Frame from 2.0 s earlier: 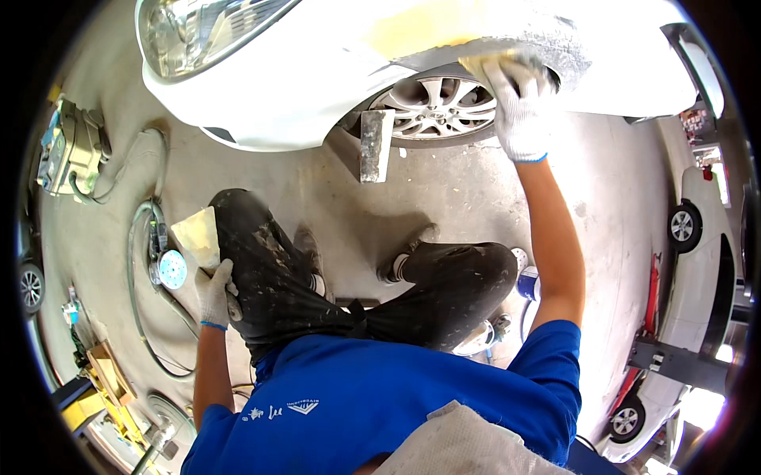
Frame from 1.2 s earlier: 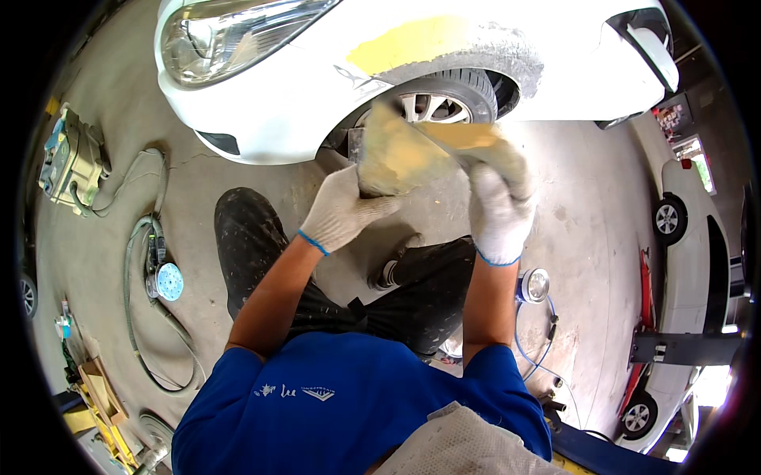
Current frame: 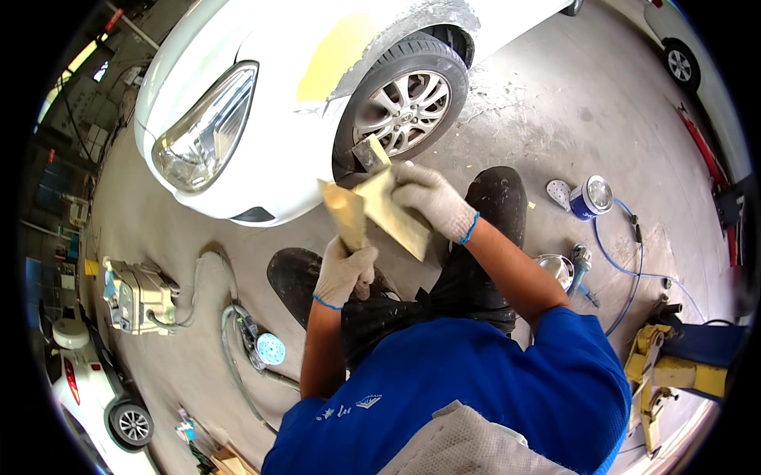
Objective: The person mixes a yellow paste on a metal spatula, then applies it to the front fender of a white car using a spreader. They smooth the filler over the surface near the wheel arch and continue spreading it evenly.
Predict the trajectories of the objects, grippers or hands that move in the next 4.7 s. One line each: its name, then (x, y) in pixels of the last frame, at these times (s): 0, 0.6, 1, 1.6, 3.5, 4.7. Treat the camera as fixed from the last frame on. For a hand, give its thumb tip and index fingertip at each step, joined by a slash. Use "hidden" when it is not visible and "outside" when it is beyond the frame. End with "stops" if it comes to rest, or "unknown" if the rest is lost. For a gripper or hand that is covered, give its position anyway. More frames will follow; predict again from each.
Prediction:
triangular metal putty spatula: (346, 214) (375, 182) (515, 185) (536, 239) (603, 200) hidden
small yellow-stained filler spreader: (392, 214) (416, 306) (479, 292) (505, 279) hidden hidden
left hand: (377, 248)/(370, 245) (389, 223)/(391, 217) (483, 206)/(479, 203) (336, 219)/(337, 218) (458, 264)/(447, 262) (435, 230)/(412, 235)
right hand: (397, 194)/(379, 173) (390, 273)/(375, 274) (456, 257)/(438, 251) (516, 264)/(519, 270) (602, 187)/(606, 189) (375, 171)/(378, 170)

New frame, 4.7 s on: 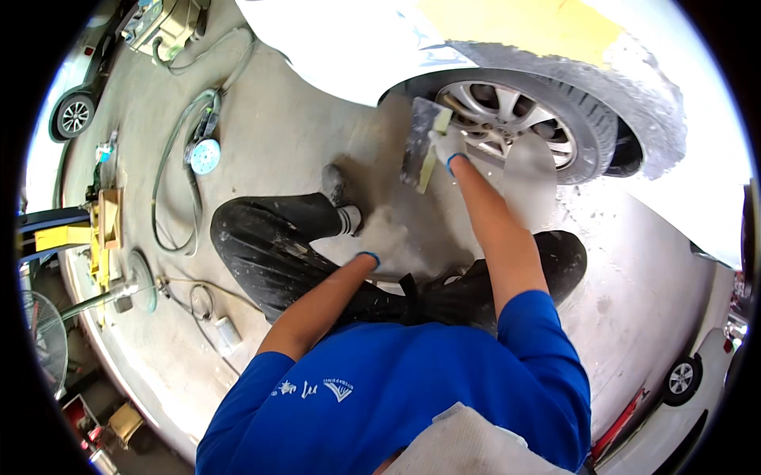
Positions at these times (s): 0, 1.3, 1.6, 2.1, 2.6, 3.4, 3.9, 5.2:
long dark flexible spreader blade: (424, 144) (539, 31) (528, 21) (528, 25) (525, 27) (527, 56) (539, 131) (545, 98)
left hand: (403, 232)/(385, 211) (437, 35)/outside (446, 21)/outside (439, 34)/outside (445, 36)/outside (462, 53)/(509, 24) (482, 125)/(514, 109) (492, 96)/(524, 90)
right hand: (425, 132)/(430, 132) (616, 72)/(589, 21) (609, 55)/(576, 3) (600, 57)/(562, 8) (602, 58)/(562, 8) (591, 77)/(564, 32) (584, 146)/(565, 119) (585, 118)/(565, 99)

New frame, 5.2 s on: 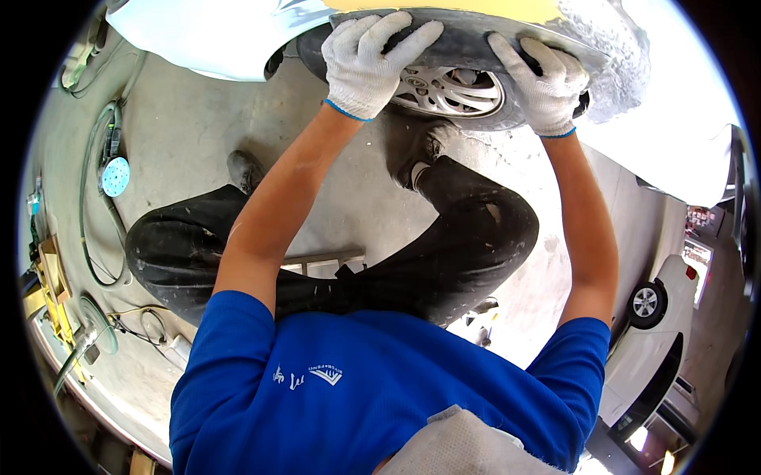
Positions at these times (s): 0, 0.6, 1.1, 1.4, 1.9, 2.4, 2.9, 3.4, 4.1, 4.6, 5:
long dark flexible spreader blade: (464, 40) (465, 36) (458, 37) outside outside outside (437, 26) (449, 80) (369, 169) (373, 172) (374, 194)
left hand: (396, 44)/(436, 33) (393, 42)/(433, 30) (351, 44)/(404, 20) unknown
right hand: (517, 61)/(490, 40) (517, 60)/(491, 41) (532, 66)/(502, 24) outside outside outside (512, 37)/(472, 9) (509, 98)/(486, 65) (421, 174)/(387, 151) (424, 177)/(393, 155) (405, 188)/(405, 185)

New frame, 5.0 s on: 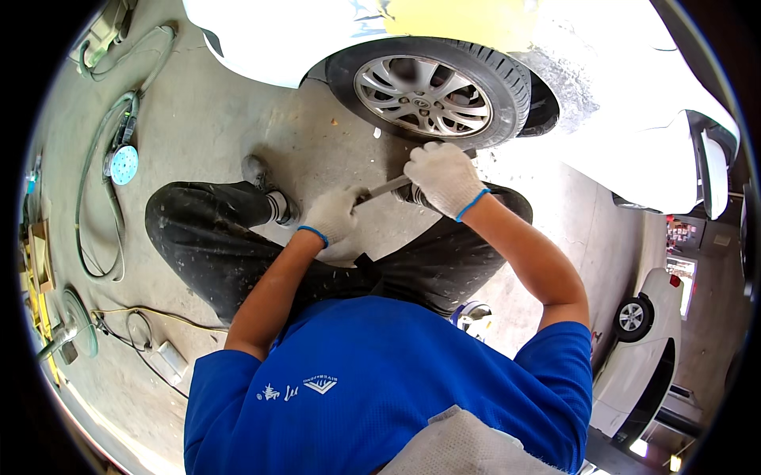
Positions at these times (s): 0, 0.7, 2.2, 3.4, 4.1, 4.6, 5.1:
small yellow-stained filler spreader: hidden hidden (514, 323) (404, 15) (393, 11) (401, 24) (421, 47)
long dark flexible spreader blade: (390, 185) (235, 103) (223, 139) (223, 168) (221, 168) (219, 165) (219, 160)
left hand: (353, 206)/(365, 193) (267, 110)/(265, 102) (257, 146)/(251, 133) (259, 167)/(259, 167) stops
right hand: (419, 177)/(418, 176) (550, 227)/(549, 213) (515, 320)/(526, 319) (422, 32)/(424, 24) (405, 27)/(403, 21) (415, 47)/(410, 39) (434, 73)/(433, 69)

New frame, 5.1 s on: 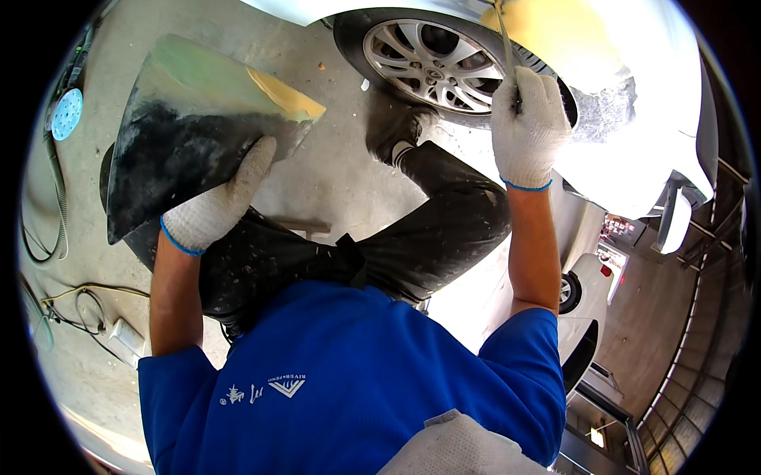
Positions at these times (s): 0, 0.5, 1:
small yellow-stained filler spreader: (507, 47) (503, 60) (489, 104)
long dark flexible spreader blade: (202, 128) (207, 126) (230, 118)
right hand: (507, 81)/(511, 78) (503, 97)/(508, 97) (490, 125)/(498, 122)

